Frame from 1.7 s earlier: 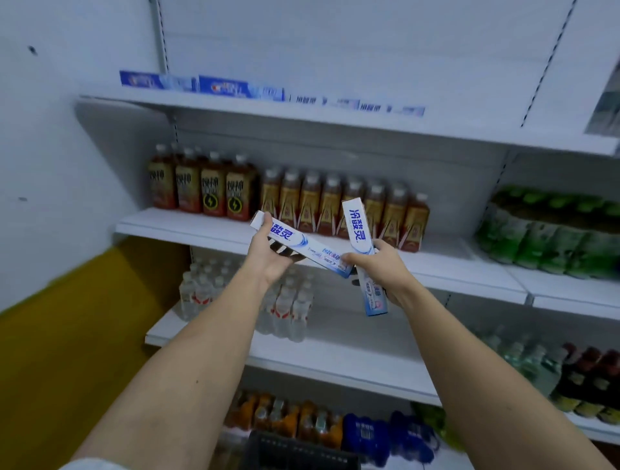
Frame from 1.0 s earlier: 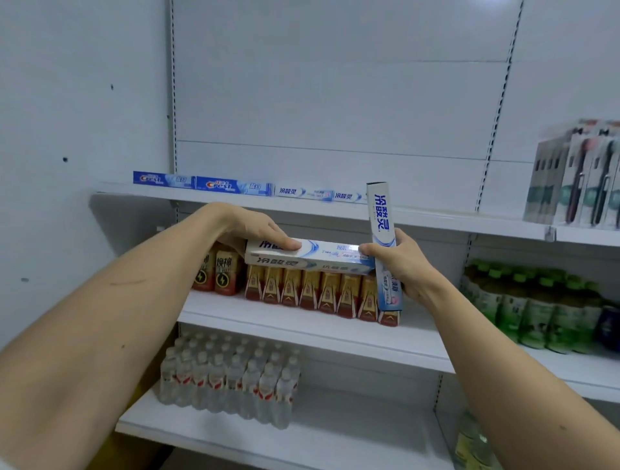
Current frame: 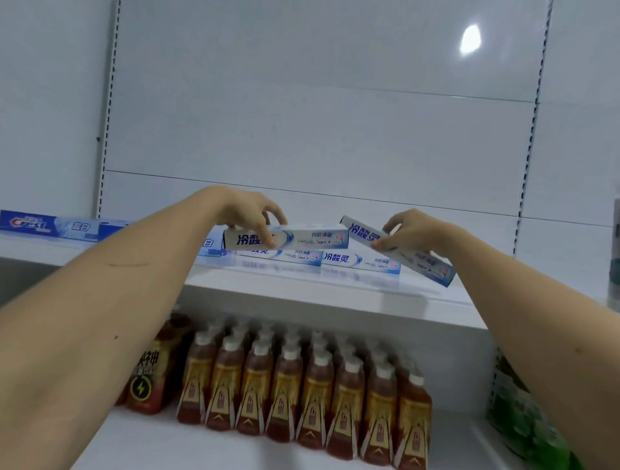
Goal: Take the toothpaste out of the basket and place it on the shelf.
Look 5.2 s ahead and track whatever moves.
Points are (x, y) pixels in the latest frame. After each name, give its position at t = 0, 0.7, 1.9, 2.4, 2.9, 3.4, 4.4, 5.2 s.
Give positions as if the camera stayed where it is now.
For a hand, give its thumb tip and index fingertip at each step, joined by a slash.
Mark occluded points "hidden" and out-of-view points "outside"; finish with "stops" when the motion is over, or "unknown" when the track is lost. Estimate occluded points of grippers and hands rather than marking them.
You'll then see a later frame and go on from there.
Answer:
white and blue toothpaste box: (286, 238) (288, 256) (291, 260) stops
white and blue toothpaste box: (398, 251) (380, 265) (387, 271) stops
left hand: (272, 246)/(283, 227) (286, 258)/(287, 242) (279, 331)/(304, 328) outside outside outside outside outside
right hand: (370, 244)/(381, 236) (361, 261)/(367, 250) (412, 352)/(366, 348) outside outside outside outside outside

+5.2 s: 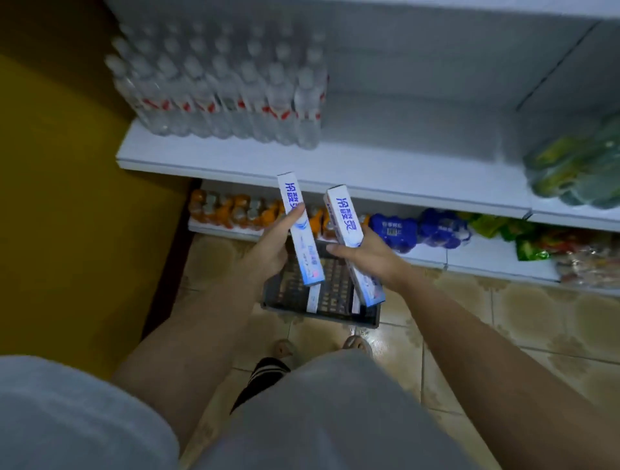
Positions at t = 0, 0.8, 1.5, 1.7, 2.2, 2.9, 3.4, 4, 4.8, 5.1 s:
white and blue toothpaste box: (300, 229) (317, 36) hidden hidden hidden hidden hidden hidden hidden hidden
white and blue toothpaste box: (354, 245) outside hidden hidden hidden hidden hidden hidden hidden hidden
left hand: (307, 207)/(311, 216) outside/(285, 17) unknown
right hand: (327, 249)/(335, 236) (431, 47)/outside unknown

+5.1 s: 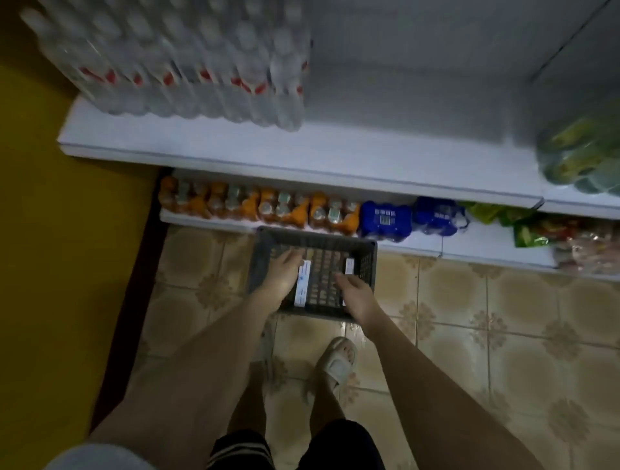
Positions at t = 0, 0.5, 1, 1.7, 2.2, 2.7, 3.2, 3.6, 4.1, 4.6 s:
white and blue toothpaste box: (302, 283) (302, 283) (302, 281) (304, 269) (287, 253) (247, 183) outside hidden hidden hidden
white and blue toothpaste box: (348, 281) (348, 281) (348, 281) (332, 275) (333, 267) (346, 218) (438, 27) hidden hidden hidden
left hand: (300, 253)/(305, 256) (301, 286)/(301, 282) (310, 288)/(295, 276) (308, 261)/(315, 270) (292, 236)/(303, 249) (222, 168)/(262, 163) unknown
right hand: (339, 276)/(331, 282) (330, 287)/(332, 285) (342, 283)/(353, 274) (335, 266)/(324, 273) (321, 260)/(322, 261) (301, 219)/(305, 211) outside/(373, 7) unknown

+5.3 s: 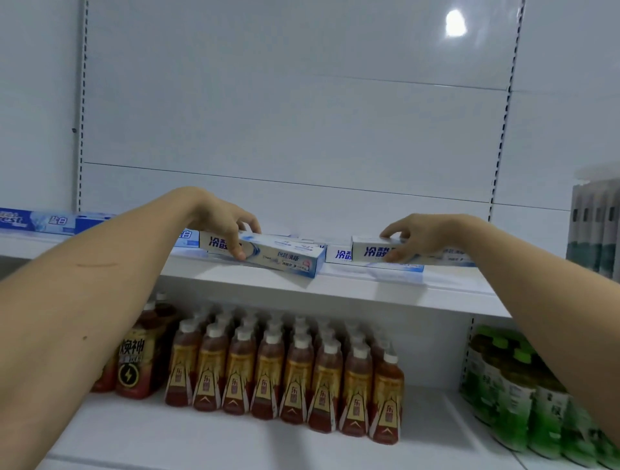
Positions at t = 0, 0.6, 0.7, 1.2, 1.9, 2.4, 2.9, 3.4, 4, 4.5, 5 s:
white and blue toothpaste box: (415, 252) (382, 261) (383, 261) (388, 262) stops
blue Crest toothpaste box: (29, 220) (29, 220) (29, 220) (29, 220) (29, 220) (29, 220) (29, 220) (29, 220) (59, 224) (83, 224) (104, 227)
left hand: (238, 260)/(255, 242) (220, 256)/(248, 243) (218, 253)/(247, 237) (238, 236)/(247, 204) (27, 174)/(62, 186) outside outside outside (14, 222)/(61, 200) (44, 222)/(73, 206) (78, 181)/(75, 202)
right hand: (382, 256)/(379, 236) (367, 255)/(348, 241) (375, 242)/(348, 232) (377, 230)/(351, 219) (158, 218)/(185, 222) outside outside/(44, 191) (15, 189)/(70, 189) (73, 233)/(108, 219) (100, 227)/(124, 224) (122, 200)/(153, 212)

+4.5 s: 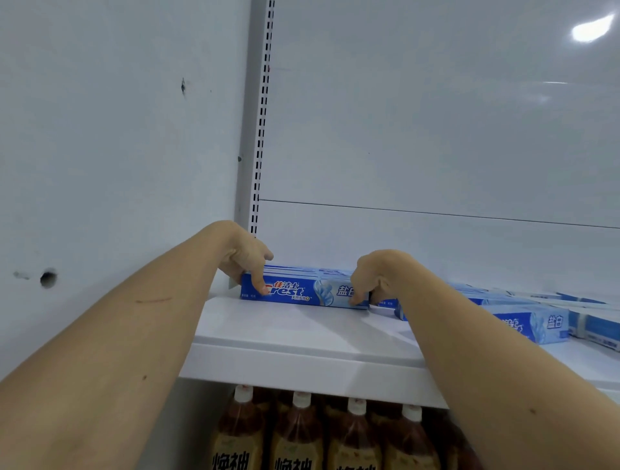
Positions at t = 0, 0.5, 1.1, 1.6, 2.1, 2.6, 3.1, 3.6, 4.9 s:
blue Crest toothpaste box: (305, 290) (306, 287) (306, 289) (310, 289) (308, 288) (307, 287) (341, 291) stops
blue Crest toothpaste box: (513, 325) (513, 325) (513, 325) (513, 325) (513, 325) (513, 325) (513, 325) (513, 325) (448, 305)
left hand: (270, 291)/(271, 261) (290, 229)/(260, 253) (276, 238)/(263, 269) (280, 240)/(266, 266) (280, 290)/(277, 261) (285, 292)/(260, 268) (424, 237)/(372, 242) (475, 330)/(453, 296) (433, 295)/(413, 277)
right hand: (348, 298)/(359, 289) (339, 252)/(358, 264) (343, 253)/(354, 266) (343, 247)/(352, 262) (344, 289)/(358, 281) (352, 286)/(349, 280) (472, 230)/(464, 233) (581, 318)/(543, 285) (492, 275)/(502, 283)

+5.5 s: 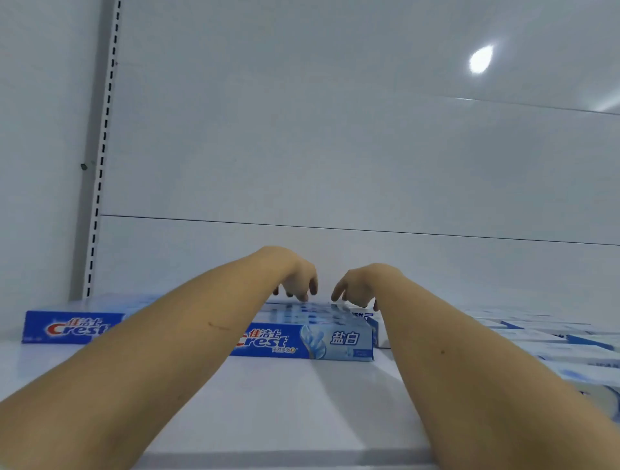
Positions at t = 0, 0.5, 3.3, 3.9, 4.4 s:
blue Crest toothpaste box: (286, 340) (286, 340) (280, 330) (281, 318) (281, 318)
left hand: (306, 297)/(312, 293) (311, 297)/(306, 297) (249, 283)/(230, 324) (287, 225)/(266, 238) (524, 305)/(479, 309)
right hand: (360, 293)/(332, 297) (358, 307)/(350, 306) (311, 276)/(329, 296) (302, 225)/(292, 236) (577, 271)/(548, 281)

